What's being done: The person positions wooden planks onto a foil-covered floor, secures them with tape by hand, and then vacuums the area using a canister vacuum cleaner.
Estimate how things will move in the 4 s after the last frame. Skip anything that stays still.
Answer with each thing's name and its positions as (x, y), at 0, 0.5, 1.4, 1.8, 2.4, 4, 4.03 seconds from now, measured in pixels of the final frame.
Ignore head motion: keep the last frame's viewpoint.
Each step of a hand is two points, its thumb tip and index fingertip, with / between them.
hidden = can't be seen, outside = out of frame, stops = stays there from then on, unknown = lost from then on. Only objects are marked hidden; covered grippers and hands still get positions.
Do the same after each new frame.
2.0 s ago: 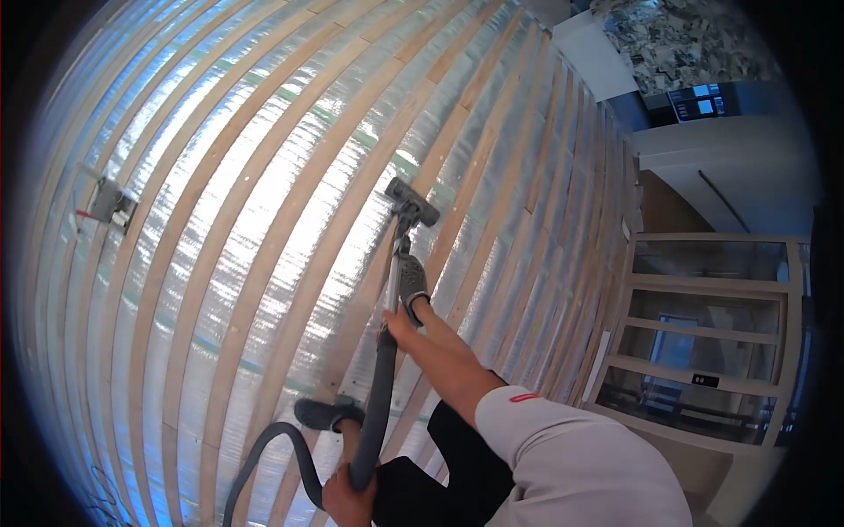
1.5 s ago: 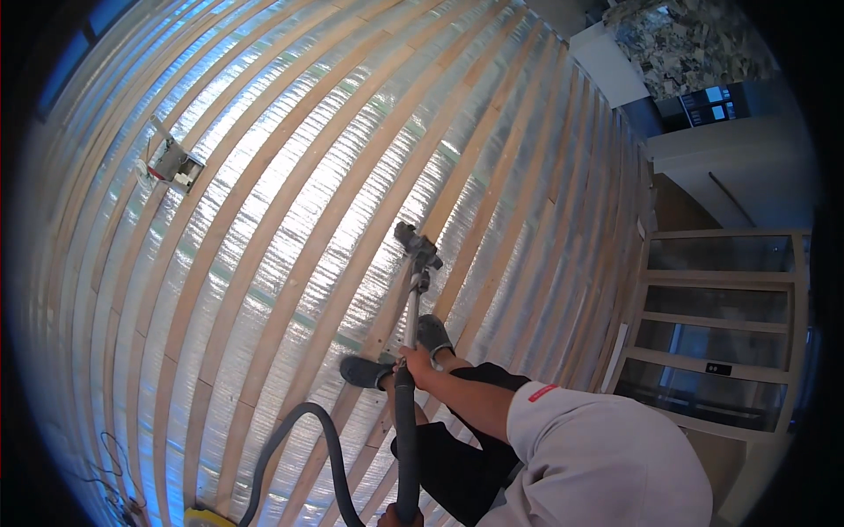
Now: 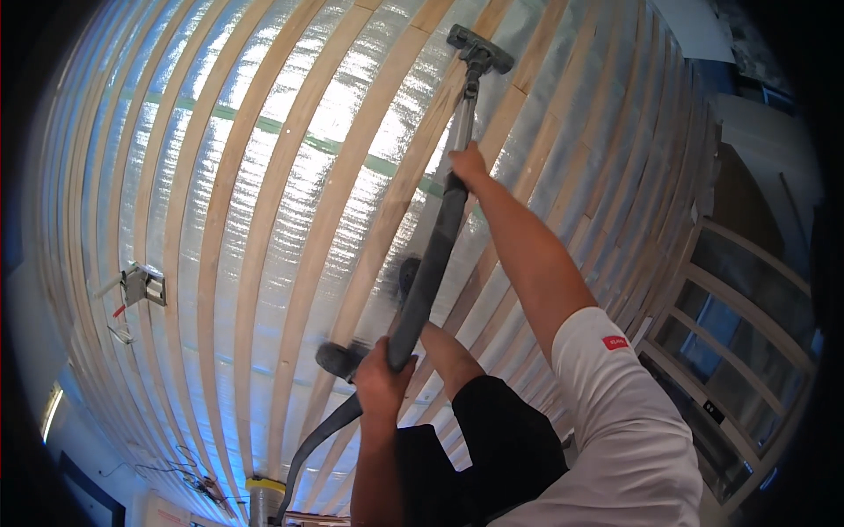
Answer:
vacuum wand with grey floor nozzle: (470, 95) (395, 218) outside (424, 10) (366, 89) (315, 206) (317, 207)
grey ribbed vacuum hose: (396, 358) (285, 473) (353, 256) (356, 260) (306, 384) (318, 467) (319, 469)
left hand: (412, 361)/(387, 341) (300, 480)/(286, 467) (370, 264)/(341, 254) (374, 262)/(352, 253) (322, 382)/(301, 364) (328, 465)/(306, 453) (332, 466)/(310, 454)
right hand: (451, 152)/(464, 148) (371, 313)/(396, 291) (412, 49)/(422, 46) (411, 73)/(421, 66) (366, 169)/(376, 155) (325, 270)/(332, 272) (326, 270)/(333, 271)

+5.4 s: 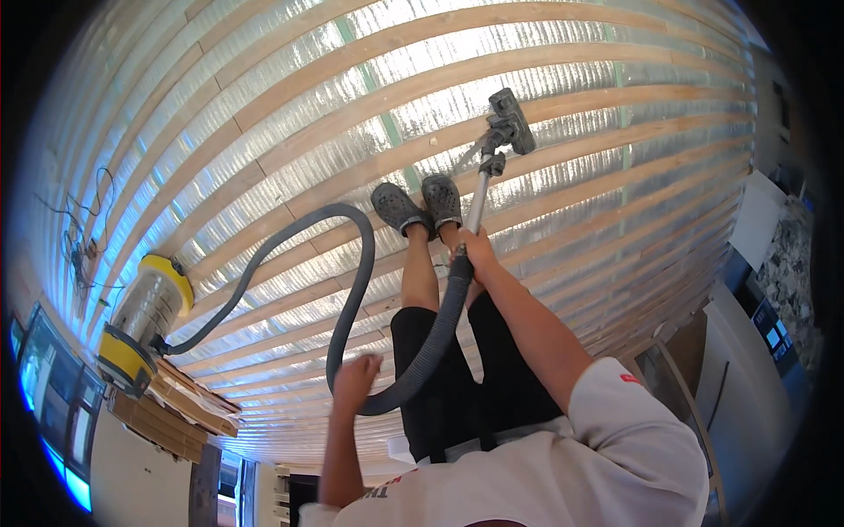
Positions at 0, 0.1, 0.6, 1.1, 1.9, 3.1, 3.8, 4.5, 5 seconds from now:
vacuum wand with grey floor nozzle: (489, 166) (498, 169) (495, 168) (490, 173) (327, 259) (287, 258) (239, 296) (251, 276) (219, 271)
grey ribbed vacuum hose: (376, 404) (379, 391) (370, 193) (370, 366) (305, 339) (268, 459) (277, 473) (290, 449) (289, 434)
left hand: (377, 358)/(373, 359) (383, 294)/(374, 291) (427, 159)/(428, 156) (287, 326)/(283, 318) (183, 451)/(176, 448) (272, 468)/(274, 458) (281, 485)/(285, 479) (293, 455)/(287, 436) (296, 441)/(286, 424)
right hand: (462, 228)/(466, 229) (480, 238)/(482, 237) (504, 254)/(504, 253) (495, 224)/(496, 220) (329, 293)/(335, 295) (289, 304)/(300, 297) (238, 351)/(255, 331) (301, 306)/(283, 281) (271, 290)/(249, 271)

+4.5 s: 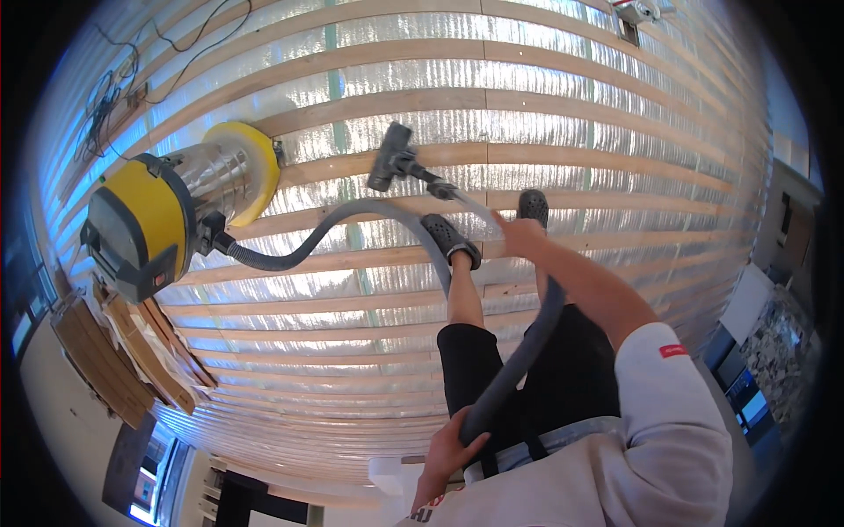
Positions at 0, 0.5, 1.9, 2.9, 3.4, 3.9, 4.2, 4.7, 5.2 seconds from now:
vacuum wand with grey floor nozzle: (443, 190) (443, 156) (570, 110) (697, 138) (684, 106) (643, 82) (595, 60) (453, 34) (537, 6)
grey ribbed vacuum hose: (472, 424) (503, 393) (700, 285) (753, 207) (745, 196) (732, 180) (714, 175) (674, 166) (696, 180)
left hand: (483, 432)/(464, 406) (518, 401)/(500, 378) (726, 264)/(720, 246) (767, 210)/(765, 192) (757, 201)/(755, 182) (745, 186)/(743, 166) (730, 182)/(725, 157) (703, 166)/(687, 155) (728, 164)/(713, 141)
right hand: (509, 241)/(494, 208) (542, 198)/(517, 169) (630, 128)/(615, 110) (734, 156)/(726, 143) (721, 129)/(712, 115) (687, 106)/(676, 90) (646, 82)/(632, 67) (510, 39)/(493, 33) (606, 26)/(590, 9)

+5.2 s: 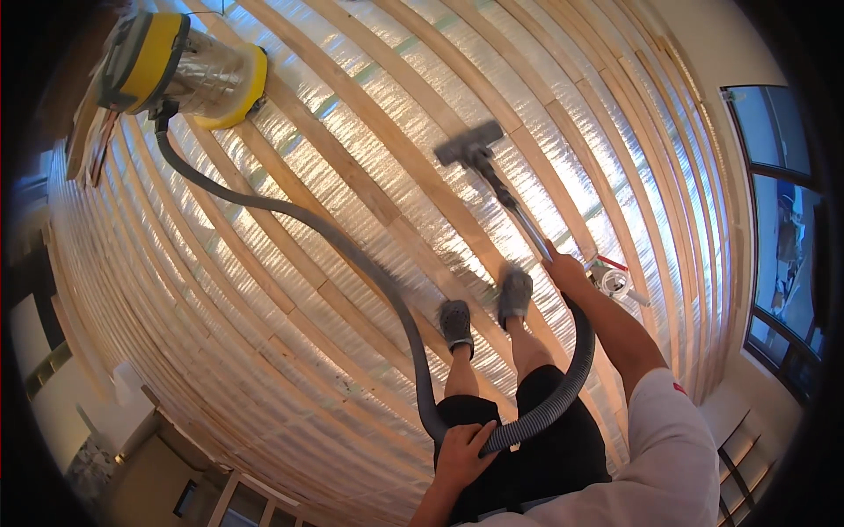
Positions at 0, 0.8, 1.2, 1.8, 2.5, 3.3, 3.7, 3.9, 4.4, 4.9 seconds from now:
vacuum wand with grey floor nozzle: (504, 196) (454, 62) (558, 174) (612, 266) (583, 134) (543, 99) (430, 165) (368, 215) (438, 190) (575, 189)
grey ribbed vacuum hose: (439, 431) (519, 260) (544, 303) (594, 415) (271, 115) (270, 63) (233, 83) (225, 94) (230, 62) (369, 4)
yellow and steel vacuum canister: (178, 69) (178, 69) (178, 69) (178, 69) (178, 69) (181, 80) (188, 99) (191, 97) (218, 58) outside
left hand: (496, 450)/(494, 423) (582, 280)/(557, 242) (616, 306)/(607, 265) (611, 436)/(602, 371) (235, 97)/(255, 100) (119, 105)/(117, 107) (135, 98)/(132, 102) (139, 96)/(137, 99) (181, 29)/(182, 32) outside
right hand: (544, 261)/(548, 237) (506, 107)/(501, 90) (609, 233)/(607, 211) (618, 304)/(620, 302) (609, 230)/(606, 243) (504, 181)/(515, 216) (308, 298)/(348, 343) (260, 322)/(292, 362) (309, 277)/(309, 303) (500, 251)/(488, 276)

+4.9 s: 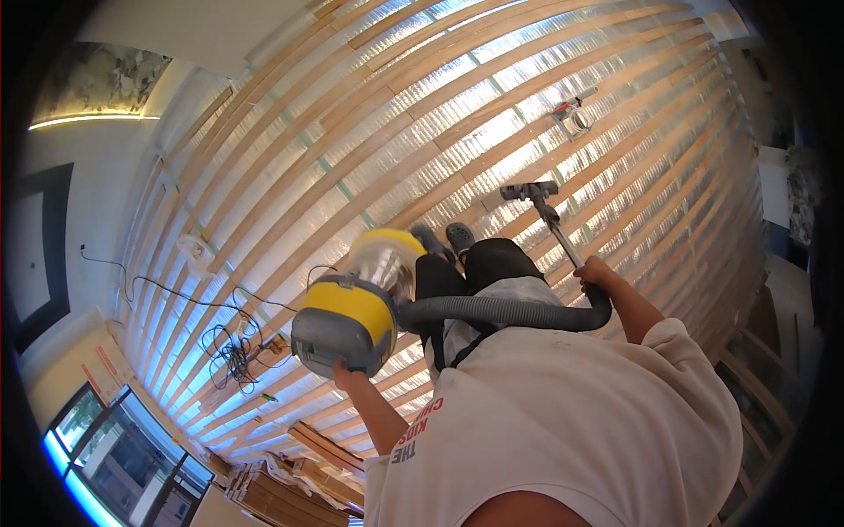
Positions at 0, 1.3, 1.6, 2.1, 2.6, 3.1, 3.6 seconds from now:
vacuum wand with grey floor nozzle: (549, 216) (421, 114) (422, 98) (513, 49) (532, 39) (576, 18) (570, 23)
grey ribbed vacuum hose: (442, 308) (341, 190) (327, 156) (403, 104) (417, 64) (479, 86) (463, 51)
yellow and steel vacuum canister: (353, 310) (334, 291) (324, 294) (346, 251) stops
long loose wooden plank: (442, 50) (442, 50) (442, 50) (442, 50) (442, 50) (483, 24) (506, 27)
left hand: (338, 356)/(344, 354) (308, 306)/(309, 320) (310, 293)/(308, 303) (368, 150)/(368, 157) (379, 69)/(376, 72) (436, 63)/(432, 50) (435, 61)/(432, 61)
right hand: (575, 273)/(582, 277) (396, 158)/(409, 158) (387, 135)/(394, 138) (514, 68)/(518, 73) (507, 60)/(512, 66) (580, 31)/(583, 38) (559, 40)/(564, 46)

